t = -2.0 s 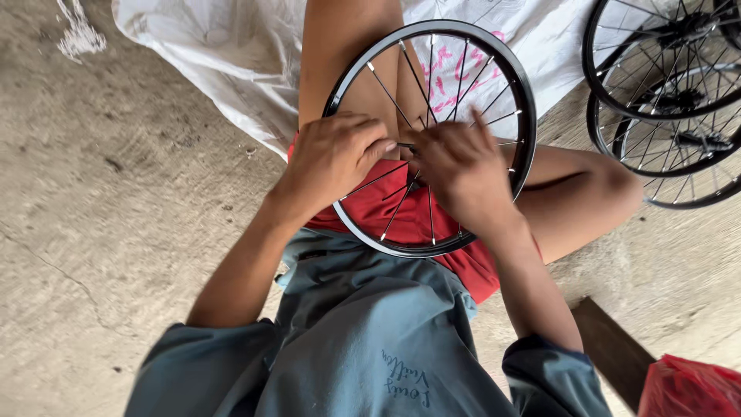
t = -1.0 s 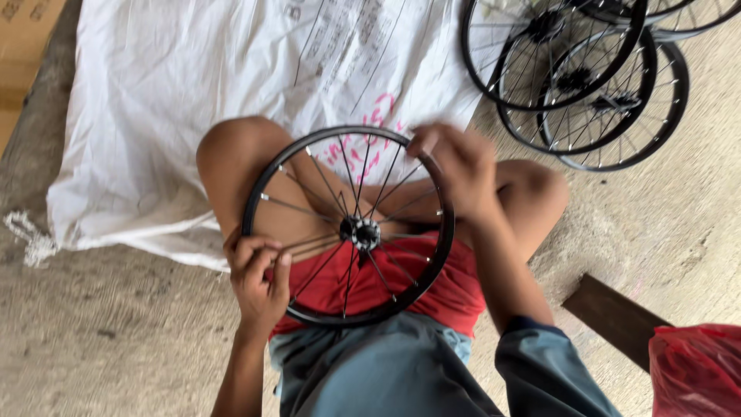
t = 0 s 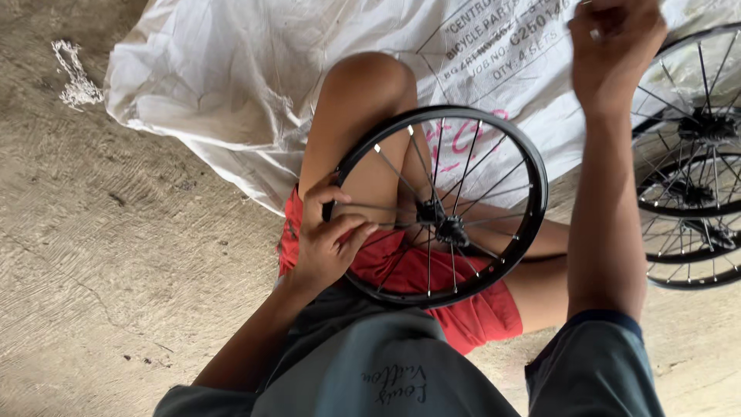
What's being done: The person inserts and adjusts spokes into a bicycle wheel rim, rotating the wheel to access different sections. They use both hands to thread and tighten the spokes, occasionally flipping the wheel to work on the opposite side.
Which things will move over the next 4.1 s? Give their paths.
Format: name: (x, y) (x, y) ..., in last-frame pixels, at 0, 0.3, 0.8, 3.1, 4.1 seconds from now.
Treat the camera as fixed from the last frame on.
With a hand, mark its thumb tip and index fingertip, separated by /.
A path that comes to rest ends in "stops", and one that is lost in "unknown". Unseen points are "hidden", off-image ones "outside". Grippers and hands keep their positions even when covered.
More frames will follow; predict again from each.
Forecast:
black spoked bicycle wheel: (434, 206) (418, 247) (372, 305) (422, 374) (410, 292)
small silver spoke nipples: (595, 34) (358, 198) hidden hidden hidden
left hand: (374, 227)/(362, 224) (357, 254)/(346, 251) (316, 316)/(304, 318) (424, 392)/(404, 395) (318, 262)/(322, 258)
right hand: (559, 9)/(568, 9) (343, 203)/(340, 193) (226, 223)/(226, 217) unknown

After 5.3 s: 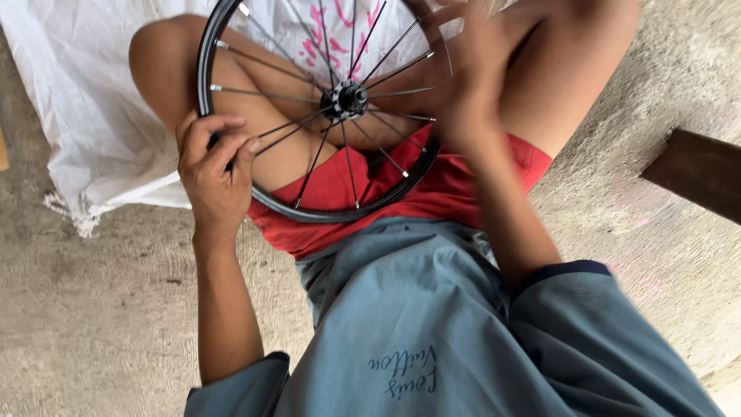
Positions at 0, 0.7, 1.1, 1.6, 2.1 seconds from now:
black spoked bicycle wheel: (325, 98) (316, 96) (311, 101) (307, 105) (302, 107)
left hand: (261, 140)/(251, 137) (255, 140)/(246, 142) (252, 145)/(242, 150) (246, 147)/(239, 149) (244, 145)/(232, 146)
right hand: (425, 48)/(415, 30) (450, 94)/(444, 81) (444, 97)/(440, 87) (442, 97)/(440, 95) (439, 95)/(437, 89)

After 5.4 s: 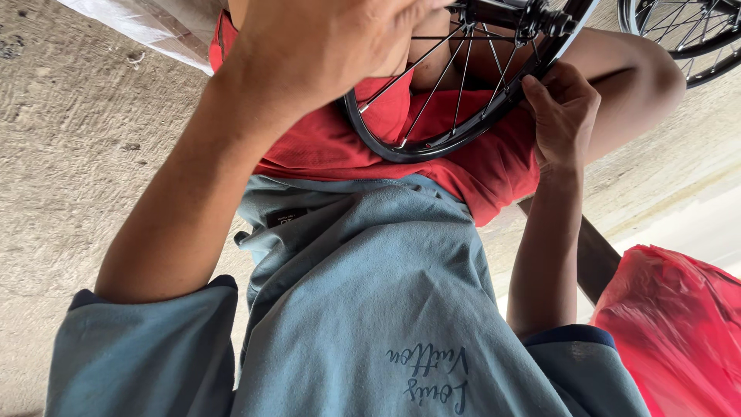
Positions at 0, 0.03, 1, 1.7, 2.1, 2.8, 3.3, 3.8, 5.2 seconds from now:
black spoked bicycle wheel: (475, 23) (474, 21) (507, 8) (491, 24) (484, 14) (478, 16) outside (512, 33) (472, 41)
right hand: (528, 78)/(533, 70) (527, 77)/(533, 69) (524, 68)/(535, 47) (551, 98)/(557, 92) (546, 92)/(557, 83) (550, 88)/(555, 77) (540, 80)/(546, 76) (428, 59)/outside (388, 46)/outside

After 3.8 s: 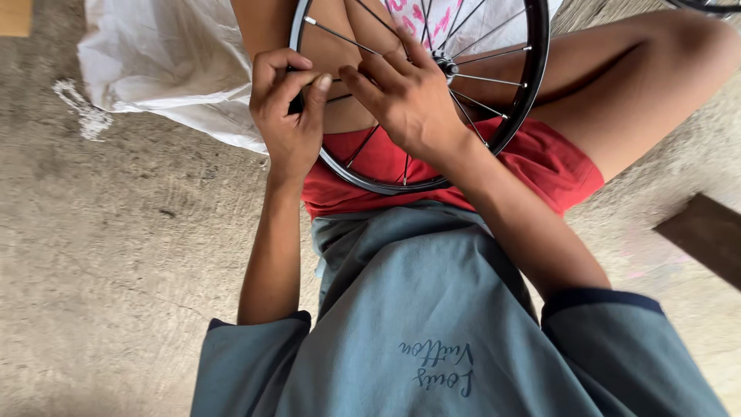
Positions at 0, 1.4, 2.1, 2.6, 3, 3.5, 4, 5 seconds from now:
black spoked bicycle wheel: (418, 63) (406, 77) stops
left hand: (325, 74)/(317, 75) (277, 92)/(272, 79) (273, 89)/(272, 77) (277, 83)/(275, 70) (279, 82)/(278, 69) (274, 83)/(272, 73) (276, 79)/(273, 69) (277, 92)/(249, 45)
right hand: (368, 97)/(346, 65) (353, 100)/(330, 75) (348, 101)/(327, 78) (346, 98)/(326, 76) (346, 96)/(326, 75) (353, 97)/(327, 74) (347, 94)/(326, 72) (345, 94)/(326, 73)

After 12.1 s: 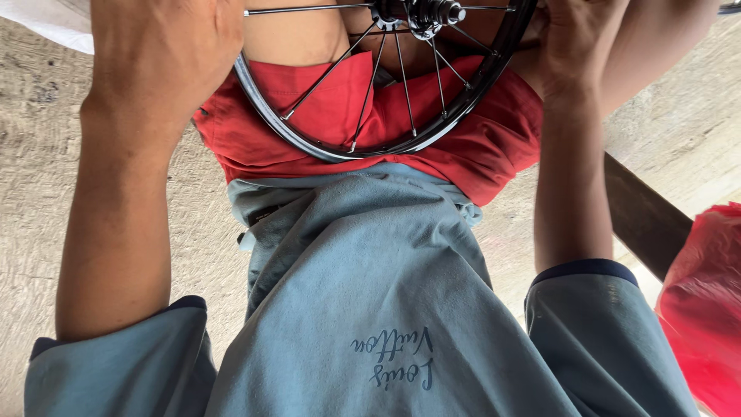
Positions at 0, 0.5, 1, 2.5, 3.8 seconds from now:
black spoked bicycle wheel: hidden (381, 13) outside outside outside

